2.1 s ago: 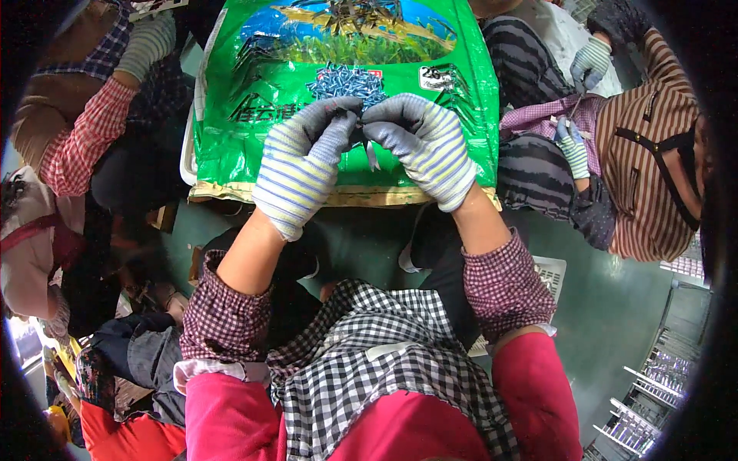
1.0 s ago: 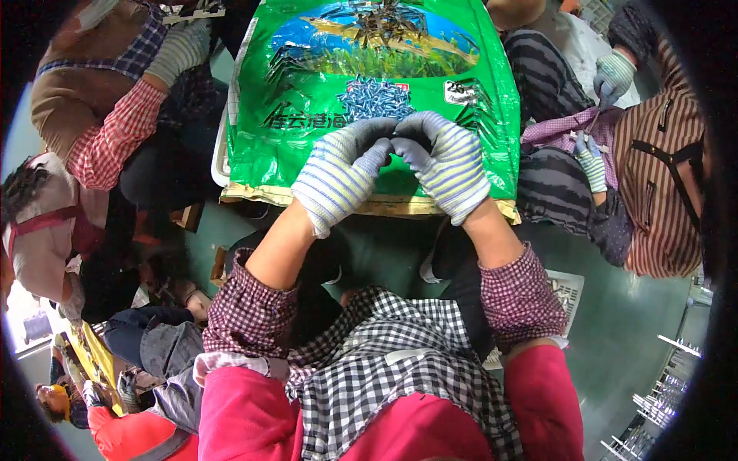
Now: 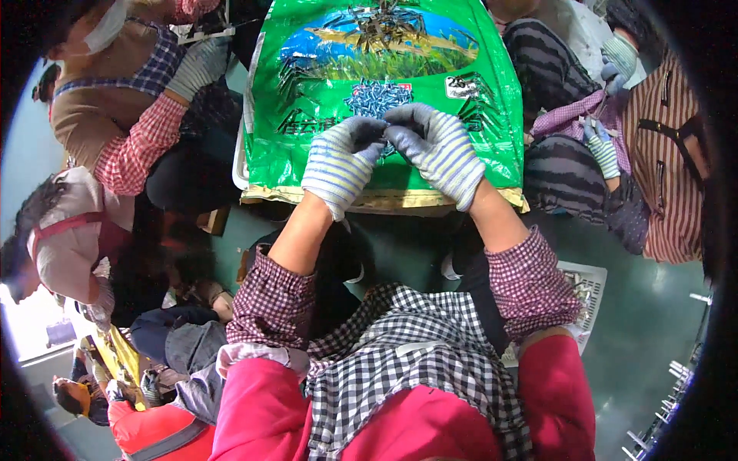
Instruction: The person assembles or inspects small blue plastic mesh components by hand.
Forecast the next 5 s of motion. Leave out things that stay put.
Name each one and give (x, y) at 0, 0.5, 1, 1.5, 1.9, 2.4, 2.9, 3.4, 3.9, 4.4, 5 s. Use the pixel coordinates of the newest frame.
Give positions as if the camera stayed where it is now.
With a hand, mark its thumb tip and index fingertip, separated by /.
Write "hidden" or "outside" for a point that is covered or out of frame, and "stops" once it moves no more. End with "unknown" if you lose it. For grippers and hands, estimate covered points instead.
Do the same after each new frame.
dark bent metal strip: (382, 134) (389, 132) (326, 72) (292, 50) hidden hidden hidden hidden hidden hidden hidden
dark bent metal strip: hidden hidden hidden hidden hidden hidden (392, 134) (345, 115) (341, 128) (365, 115) (383, 132)
left hand: (384, 144)/(385, 129) (386, 142)/(384, 126) (330, 72)/(333, 58) (292, 53)/(293, 46) (318, 20)/(315, 16) (317, 6)/(316, 2) (390, 144)/(374, 98) (332, 110)/(338, 99) (346, 129)/(341, 122) (367, 116)/(367, 109) (373, 123)/(378, 119)
right hand: (389, 134)/(387, 120) (402, 141)/(406, 141) (420, 136)/(418, 116) (419, 148)/(418, 123) (417, 153)/(417, 128) (410, 149)/(412, 126) (428, 124)/(425, 118) (403, 157)/(395, 145) (397, 145)/(389, 137) (411, 137)/(405, 124) (406, 119)/(406, 102)

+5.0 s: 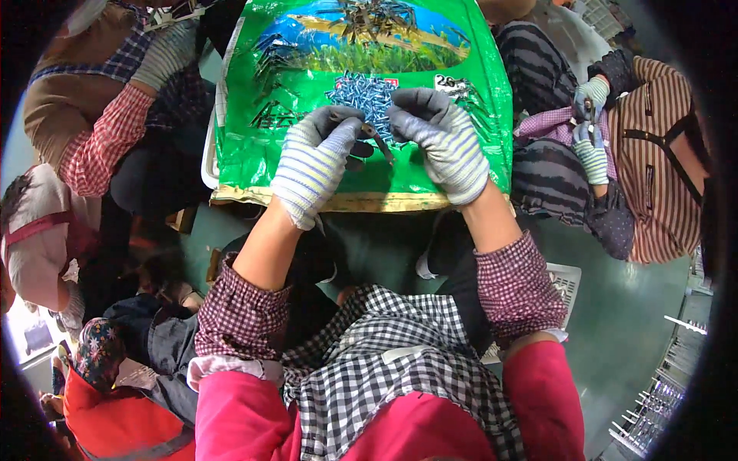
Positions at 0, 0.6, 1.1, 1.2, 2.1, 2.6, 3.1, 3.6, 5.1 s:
dark bent metal strip: (368, 130) (366, 129) (372, 140) (369, 139) (364, 122) (360, 122) (344, 117) (352, 138) hidden
left hand: (357, 121)/(363, 116) (361, 122)/(364, 117) (363, 127)/(369, 121) (362, 128)/(368, 124) (348, 127)/(357, 113) (354, 145)/(356, 121) (325, 119)/(322, 104) (352, 150)/(352, 140) (317, 22)/(321, 15)
right hand: (394, 118)/(394, 99) (389, 119)/(387, 99) (379, 134)/(378, 115) (373, 136)/(373, 118) (373, 123)/(372, 102) (364, 136)/(360, 110) (345, 151)/(364, 116) (372, 156)/(362, 139) (364, 195)/(352, 167)

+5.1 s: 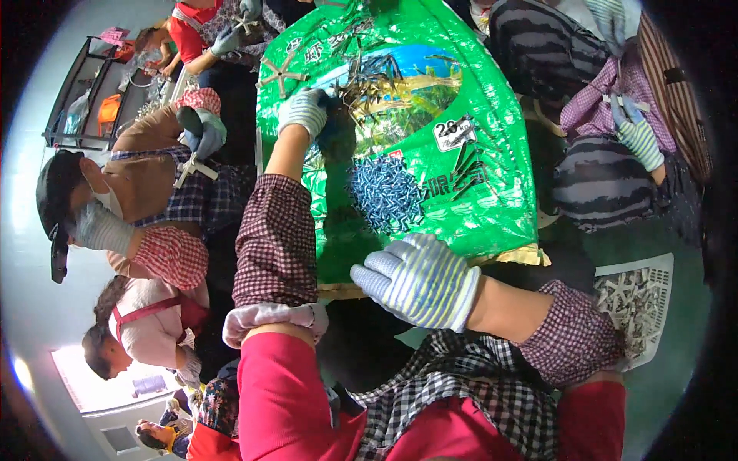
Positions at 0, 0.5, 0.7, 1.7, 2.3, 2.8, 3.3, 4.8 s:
dark bent metal strip: (331, 99) (334, 130) (381, 171) (361, 217) (379, 226) (381, 228) (410, 218) (415, 214)
left hand: (320, 106)/(322, 96) (311, 142)/(316, 130) (361, 184)/(374, 175) (354, 212)/(361, 193) (362, 216)/(383, 205) (367, 228)/(379, 209) (395, 216)/(403, 193) (406, 233)/(407, 206)
right hand: (377, 292)/(361, 271) (378, 183)/(391, 167) (388, 166)/(391, 175) (420, 216)/(428, 206) (386, 226)/(386, 220) (394, 227)/(386, 220) (420, 222)/(415, 212) (423, 217)/(410, 201)

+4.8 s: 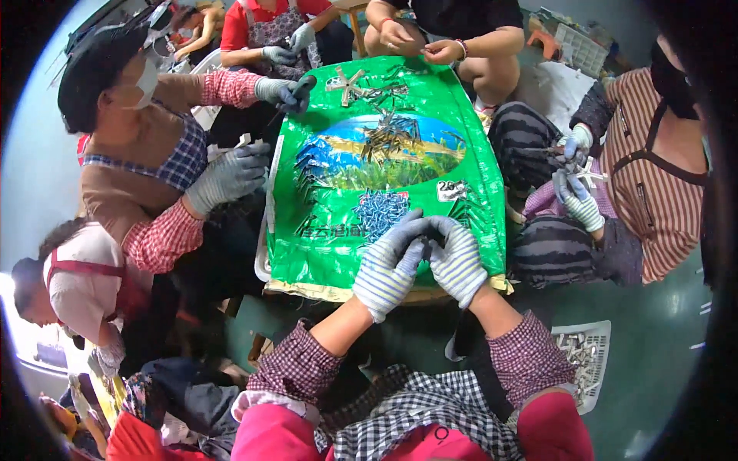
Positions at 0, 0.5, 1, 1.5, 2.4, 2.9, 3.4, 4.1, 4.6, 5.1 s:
dark bent metal strip: (427, 236) (451, 222) (445, 197) (449, 198) (413, 230) (384, 213) (460, 170) hidden hidden hidden
dark bent metal strip: hidden hidden hidden hidden hidden hidden hidden hidden (375, 126) (439, 184)
left hand: (420, 246)/(426, 226) (445, 246)/(437, 231) (432, 223)/(429, 210) (434, 224)/(426, 218) (420, 232)/(419, 224) (391, 206)/(388, 201) (463, 172)/(458, 163) (380, 139)/(371, 135) (369, 122)/(359, 114) (430, 180)/(424, 171)
right hand: (428, 242)/(421, 228) (462, 226)/(456, 216) (462, 216)/(454, 198) (457, 213)/(452, 194) (427, 233)/(424, 224) (411, 266)/(415, 241) (406, 285)/(407, 257) (398, 287)/(394, 261) (391, 283)/(386, 261) (448, 198)/(458, 169)

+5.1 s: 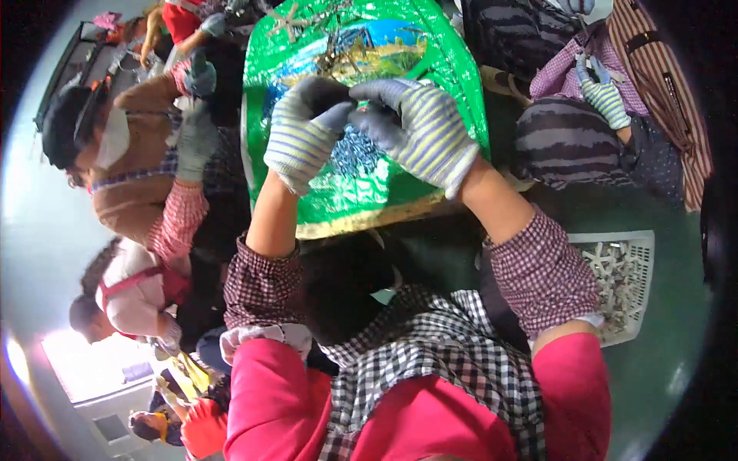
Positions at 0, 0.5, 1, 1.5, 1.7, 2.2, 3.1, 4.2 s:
dark bent metal strip: (354, 104) (326, 138) (317, 153) (348, 160) (355, 159) (360, 159) (366, 159) (357, 86)
left hand: (348, 101)/(343, 93) (314, 140)/(320, 128) (309, 152)/(310, 136) (334, 154)/(346, 145) (341, 154)/(353, 145) (349, 159)/(356, 142) (354, 162)/(359, 142) (363, 88)/(363, 82)
right hand: (359, 117)/(365, 80) (366, 133)/(367, 127) (411, 142)/(414, 138) (371, 149)/(371, 138) (367, 161)/(368, 150) (367, 163)/(368, 153) (372, 160)/(367, 153) (358, 148)/(361, 136)

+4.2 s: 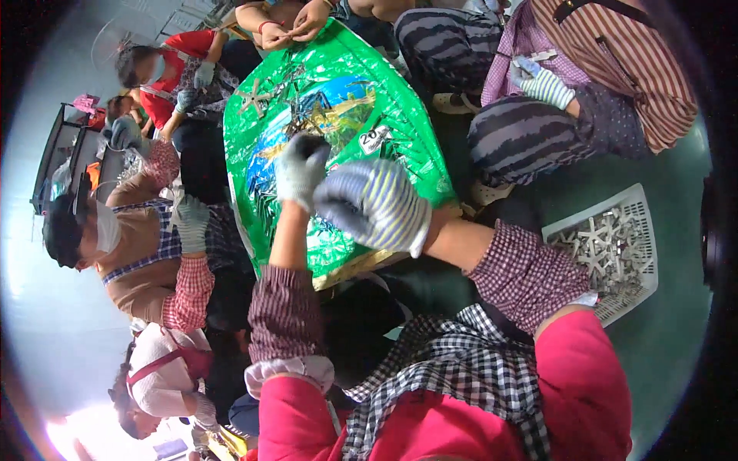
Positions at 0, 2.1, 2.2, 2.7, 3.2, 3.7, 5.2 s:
dark bent metal strip: (319, 148) (377, 130) (373, 131) (382, 142) (381, 130) hidden hidden
left hand: (325, 148)/(323, 142) (373, 126)/(362, 116) (371, 125)/(360, 116) (380, 147)/(378, 139) (381, 137)/(379, 128) (385, 133)/(381, 123) (253, 178)/(254, 168)
right hand: (325, 206)/(325, 196) (322, 246)/(318, 235) (321, 247)/(316, 236) (325, 247)/(324, 240) (324, 248)/(318, 239) (325, 255)/(317, 242) (348, 159)/(343, 151)

